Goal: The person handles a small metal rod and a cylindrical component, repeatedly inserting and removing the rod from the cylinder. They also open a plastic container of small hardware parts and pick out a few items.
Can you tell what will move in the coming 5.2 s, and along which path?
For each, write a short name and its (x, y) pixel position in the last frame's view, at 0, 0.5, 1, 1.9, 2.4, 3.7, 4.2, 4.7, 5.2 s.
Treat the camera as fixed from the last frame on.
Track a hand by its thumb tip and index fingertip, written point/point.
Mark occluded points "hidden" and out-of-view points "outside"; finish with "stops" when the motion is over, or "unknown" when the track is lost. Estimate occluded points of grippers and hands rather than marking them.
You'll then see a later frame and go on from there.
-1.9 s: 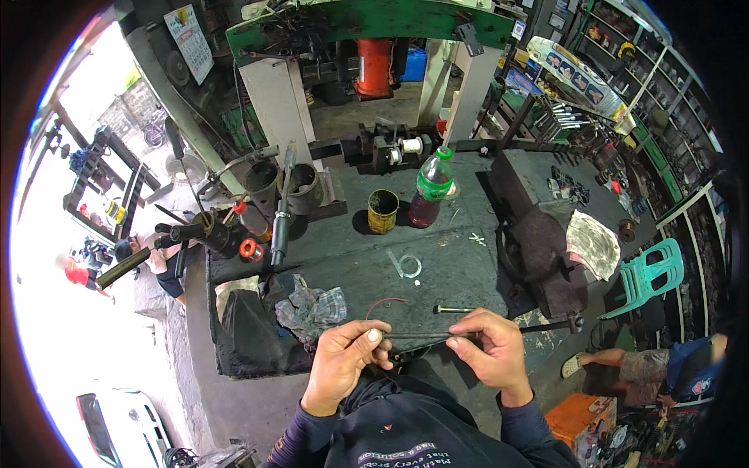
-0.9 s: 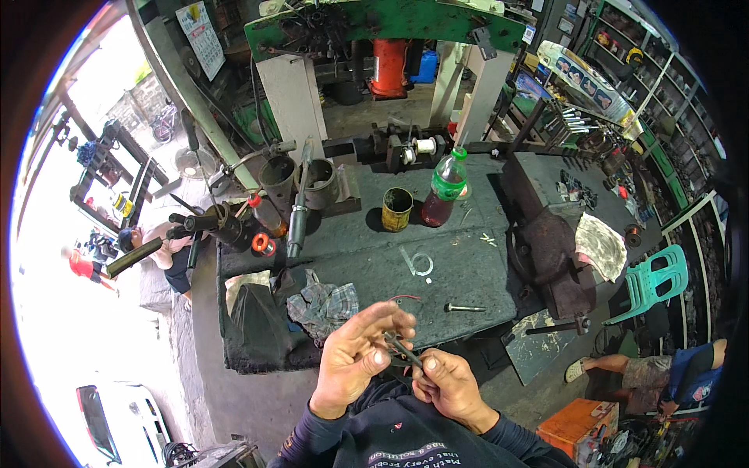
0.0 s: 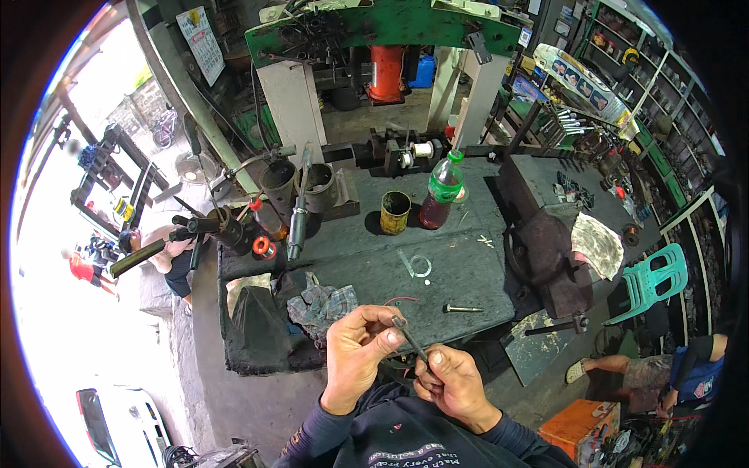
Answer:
long metal bolt: (414, 344) (414, 332) (430, 336) (454, 341) (455, 330) (456, 349) (452, 335) (445, 321) (428, 311)
left hand: (395, 333)/(394, 318) (376, 319)/(386, 311) (376, 326)/(388, 320) (397, 344)/(414, 338) (412, 352)/(424, 347) (416, 360)/(423, 359) (422, 362)/(425, 357) (426, 348)/(434, 341) (420, 344)/(424, 338)
right hand: (438, 351)/(417, 371) (434, 352)/(442, 342) (446, 349)/(455, 325) (434, 350)/(435, 324) (434, 341)/(440, 329) (438, 356)/(442, 346) (435, 344)/(444, 340) (448, 328)/(448, 319) (454, 362)/(450, 342)

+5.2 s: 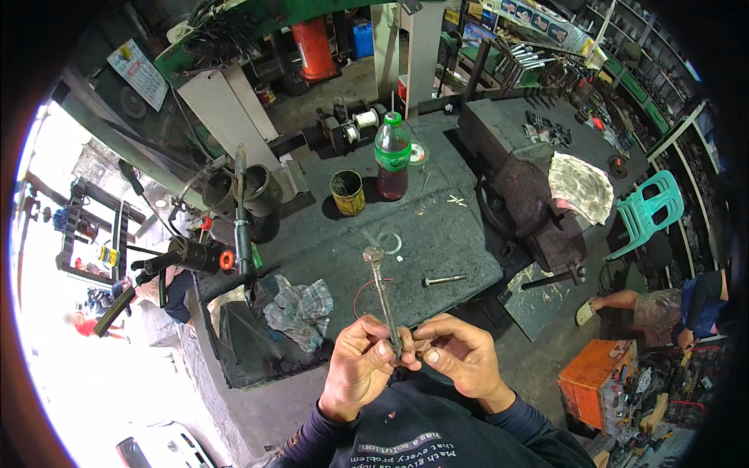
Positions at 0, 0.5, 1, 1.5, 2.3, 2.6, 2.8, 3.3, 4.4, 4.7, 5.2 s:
long metal bolt: (385, 304) (402, 322) (425, 335) (448, 319) (435, 338) (431, 330) (443, 323) (447, 316) (489, 291) (452, 237) (377, 296)
small cylindrical metal nut: hidden hidden hidden hidden hidden hidden hidden hidden hidden (370, 245) (345, 315)
left hand: (381, 344)/(386, 336) (390, 354)/(390, 349) (383, 347)/(391, 337) (411, 325)/(401, 295) (417, 341)/(418, 324) (420, 330)/(421, 316) (427, 314)/(425, 308) (356, 156)/(355, 150) (364, 159)/(360, 152) (372, 252)/(358, 234) (351, 325)/(328, 308)
right hand: (425, 355)/(418, 333) (415, 347)/(409, 316) (434, 350)/(420, 324) (478, 330)/(477, 311) (444, 347)/(448, 344) (441, 348)/(447, 345) (445, 330)/(448, 328) (463, 321)/(459, 322) (488, 290)/(484, 288) (435, 257)/(428, 243) (358, 317)/(351, 306)

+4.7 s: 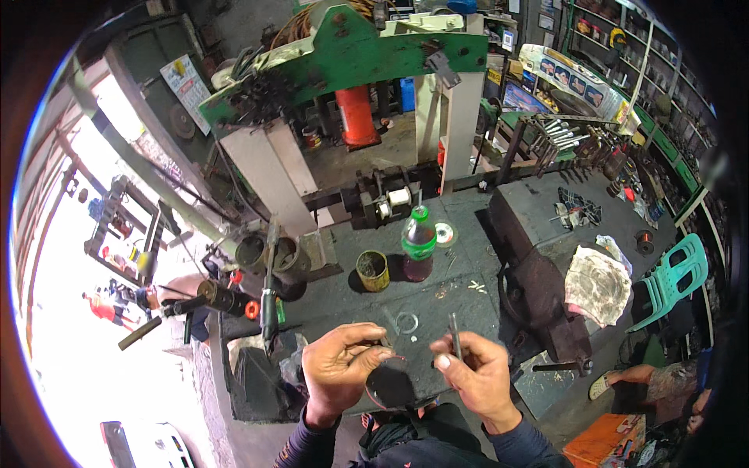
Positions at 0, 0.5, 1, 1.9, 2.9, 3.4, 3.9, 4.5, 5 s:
long metal bolt: (456, 345) (378, 391) (379, 386) hidden hidden hidden hidden hidden hidden
small cylindrical metal nut: (382, 343) (349, 400) (353, 398) hidden hidden hidden hidden hidden hidden
left hand: (382, 348)/(373, 332) (352, 408)/(335, 393) (355, 405)/(343, 391) (395, 389)/(399, 376) (397, 395)/(401, 387) (408, 388)/(398, 394) (415, 387)/(421, 386) (453, 396)/(457, 394) outside
right hand: (437, 362)/(434, 347) (359, 405)/(355, 393) (365, 397)/(360, 390) (404, 405)/(402, 403) (407, 411)/(403, 417) (415, 419)/(416, 412) (426, 407)/(430, 402) (450, 421)/(452, 416) outside

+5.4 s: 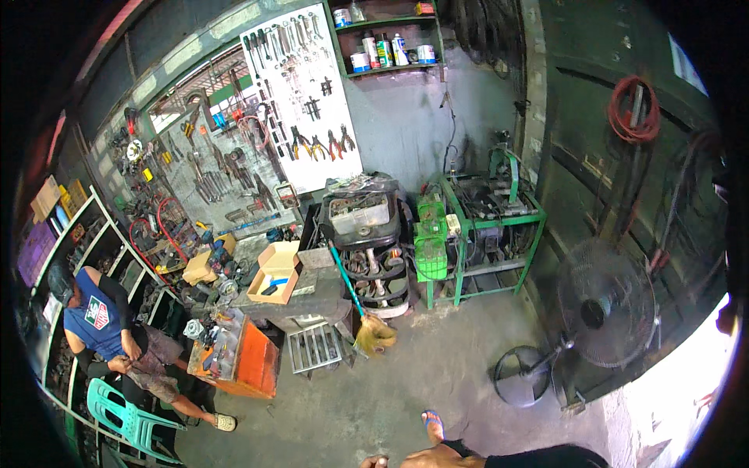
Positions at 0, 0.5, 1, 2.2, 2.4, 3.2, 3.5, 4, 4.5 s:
long metal bolt: hidden (417, 352) (392, 272) (369, 220) (366, 226) (367, 235) hidden hidden hidden
clear plastic bag with wires: (362, 187) (362, 187) (362, 187) (362, 186) (349, 178) (349, 169) (349, 169) (351, 170) (352, 175)
left hand: (381, 463)/(388, 460) (408, 344)/(413, 346) (384, 269)/(388, 272) (345, 220)/(353, 225) (342, 226)/(350, 230) (339, 234)/(351, 237) (348, 233)/(356, 236) (358, 232)/(363, 239) (352, 239)/(352, 243)
right hand: outside (426, 347)/(423, 342) (396, 274)/(396, 271) (374, 192)/(369, 183) (365, 169)/(363, 165) (358, 151)/(359, 149) (358, 152)/(359, 151) (360, 152)/(362, 152) (365, 168)/(364, 163)

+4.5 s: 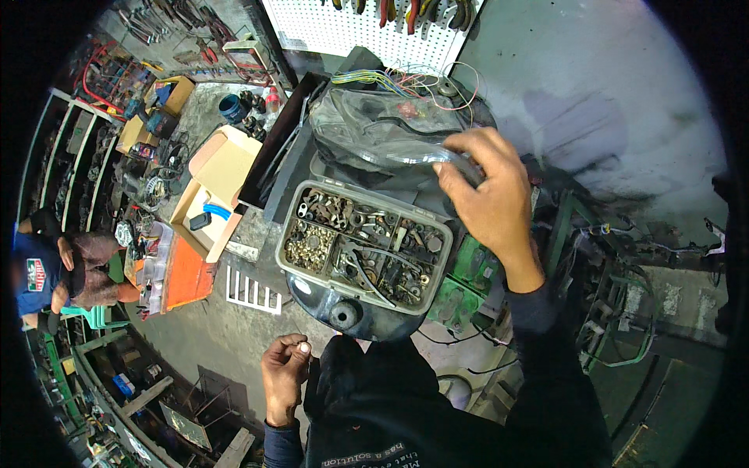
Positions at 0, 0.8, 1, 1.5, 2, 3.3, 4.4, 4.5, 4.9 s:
long metal bolt: hidden hidden hidden hidden hidden (314, 355) (320, 282) (319, 276) (297, 247)
clear plastic bag with wires: (396, 126) (399, 166) stops
thin curved gray strip: (369, 281) (371, 285) (372, 278) (371, 245) (380, 240) hidden hidden hidden hidden
left hand: (304, 344)/(305, 341) (300, 349)/(298, 345) (302, 347)/(301, 344) (297, 354)/(294, 351) (291, 356)/(290, 354) (303, 346)/(309, 359) (295, 261)/(308, 266) (293, 259)/(309, 264) (278, 256)/(289, 266)
right hand: (443, 168)/(450, 147) (407, 309)/(407, 293) (384, 303)/(385, 287) (408, 262)/(410, 253) (411, 261)/(408, 252) (334, 358)/(321, 354) (343, 279)/(325, 274) (345, 271)/(327, 265) (329, 240)/(310, 224)

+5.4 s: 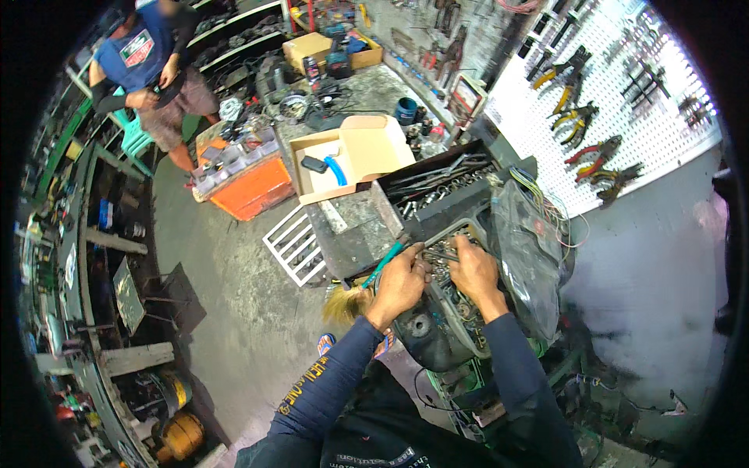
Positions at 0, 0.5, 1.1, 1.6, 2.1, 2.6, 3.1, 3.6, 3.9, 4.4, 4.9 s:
long metal bolt: (440, 254) hidden hidden (134, 462) outside outside outside outside outside outside outside
left hand: (419, 263)/(422, 250) (363, 313)/(378, 306) (144, 416)/(144, 407) outside/(137, 464) outside outside outside outside outside outside outside
right hand: (453, 262)/(458, 244) (472, 263)/(473, 263) (151, 411)/(144, 401) (130, 452)/(127, 457) outside outside outside outside outside outside/(128, 467) outside

